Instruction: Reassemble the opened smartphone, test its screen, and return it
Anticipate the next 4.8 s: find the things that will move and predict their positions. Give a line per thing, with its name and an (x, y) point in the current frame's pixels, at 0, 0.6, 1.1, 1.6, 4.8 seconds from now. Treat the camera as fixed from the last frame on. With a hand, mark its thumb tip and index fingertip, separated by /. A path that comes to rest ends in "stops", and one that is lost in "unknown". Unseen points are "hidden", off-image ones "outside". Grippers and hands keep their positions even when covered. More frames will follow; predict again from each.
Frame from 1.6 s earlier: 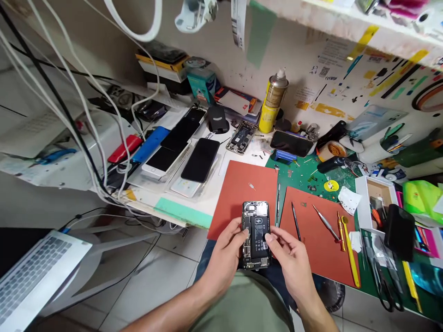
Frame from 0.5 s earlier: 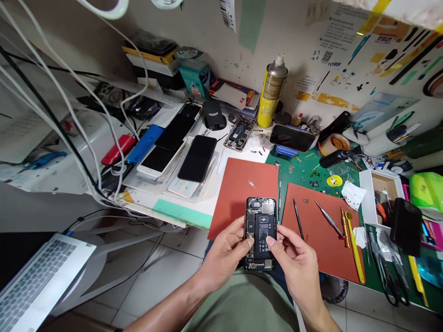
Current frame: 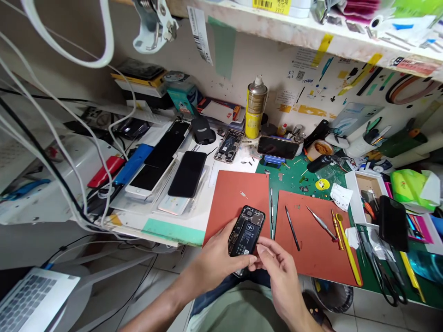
opened smartphone with exposed battery: (246, 238) (253, 228) (254, 229) (252, 229) (262, 219)
left hand: (253, 255)/(252, 222) (248, 244)/(242, 215) (247, 247)/(241, 214) (250, 247)/(240, 214) unknown
right hand: (259, 246)/(251, 242) (261, 237)/(249, 236) (260, 239)/(250, 236) (262, 233)/(252, 235) (437, 199)/outside

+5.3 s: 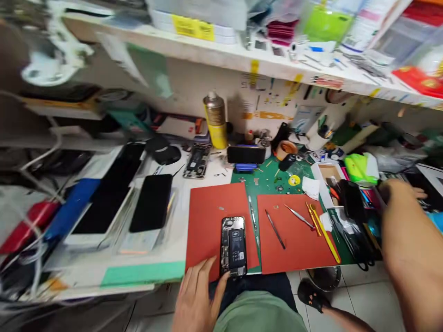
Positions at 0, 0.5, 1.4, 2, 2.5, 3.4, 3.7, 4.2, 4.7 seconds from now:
opened smartphone with exposed battery: (234, 246) (230, 252) (217, 263) (215, 266) (213, 260) (214, 258) (214, 258) (216, 257) (217, 255)
blue rubber air blower: hidden (347, 213) (299, 243) (281, 234) (264, 236) (263, 226) (256, 233) (259, 233) (262, 239)
left hand: (222, 275)/(215, 258) (249, 267)/(224, 251) (221, 275)/(214, 256) (223, 281)/(223, 265) stops
right hand: (380, 161)/(393, 166) (335, 214)/(346, 203) (294, 256)/(299, 236) (276, 237)/(280, 223) (255, 235)/(263, 226) (253, 229)/(264, 217) (250, 232)/(256, 226) (253, 232)/(259, 227) (254, 237)/(261, 230)

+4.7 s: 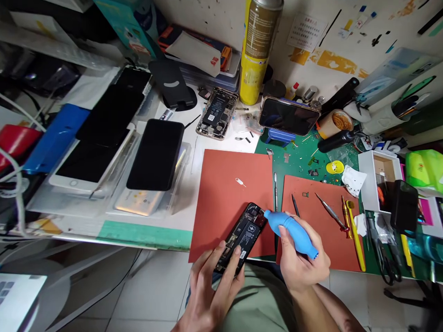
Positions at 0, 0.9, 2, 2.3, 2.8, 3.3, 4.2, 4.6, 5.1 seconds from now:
opened smartphone with exposed battery: (238, 240) (238, 239) (236, 253) (235, 258) (240, 281) (241, 274) (244, 279) (247, 275) (245, 275)
blue rubber air blower: (291, 232) (285, 229) (266, 269) (278, 276) (280, 289) (285, 288) (310, 285) (294, 280) (342, 235)
right hand: (280, 227)/(291, 221) (277, 221)/(284, 217) (267, 264)/(260, 270) (284, 280)/(271, 249) (274, 271)/(285, 286) (274, 266)/(288, 282) (294, 264)/(313, 275) (280, 267)/(293, 276) (362, 234)/(341, 231)

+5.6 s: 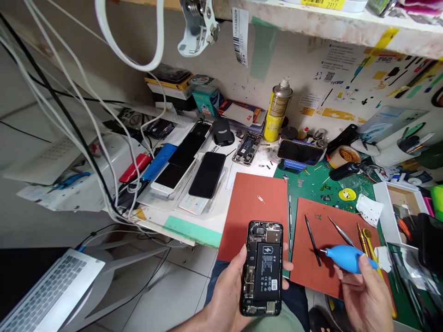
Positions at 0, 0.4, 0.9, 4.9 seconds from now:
opened smartphone with exposed battery: (262, 267) (263, 268) (260, 268) (240, 223)
smartphone in black case: (431, 243) (431, 243) (431, 243) outside
left hand: (248, 243)/(282, 247) (248, 244)/(281, 248) (247, 241)/(281, 247) (282, 313)/(290, 312)
right hand: (358, 254)/(347, 253) (357, 255)/(345, 255) (357, 256)/(345, 256) (406, 228)/outside

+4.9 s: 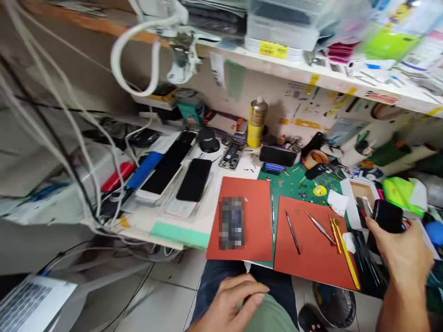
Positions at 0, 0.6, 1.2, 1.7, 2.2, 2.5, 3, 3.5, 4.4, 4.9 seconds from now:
smartphone in black case: (385, 224) (238, 268) (226, 255) (226, 255) (225, 254) (228, 266) (221, 286) (201, 293) (204, 289) (204, 288)
left hand: (262, 293)/(270, 293) (245, 273)/(246, 253) (216, 251)/(234, 240) (216, 251)/(234, 240) (214, 246)/(234, 237) (219, 256)/(241, 261) (213, 271)/(237, 270) (197, 276)/(222, 269) (199, 275)/(221, 274) (199, 274)/(219, 276)
right hand: (363, 215)/(402, 218) (285, 280)/(285, 262) (261, 326)/(249, 318) (250, 323)/(242, 307) (263, 301)/(259, 296) (254, 280)/(242, 286) (245, 298)/(237, 304) (212, 317)/(215, 301) (210, 312)/(218, 297) (210, 315)/(217, 296)

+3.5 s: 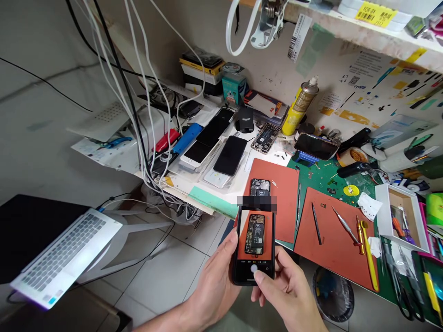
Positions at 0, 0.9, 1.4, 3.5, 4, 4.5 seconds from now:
smartphone in black case: (255, 245) (255, 243) (255, 242) (425, 215) (416, 210) (406, 203)
right hand: (257, 268)/(251, 259) (254, 264)/(251, 256) (254, 266)/(251, 255) (406, 215)/(428, 223) unknown

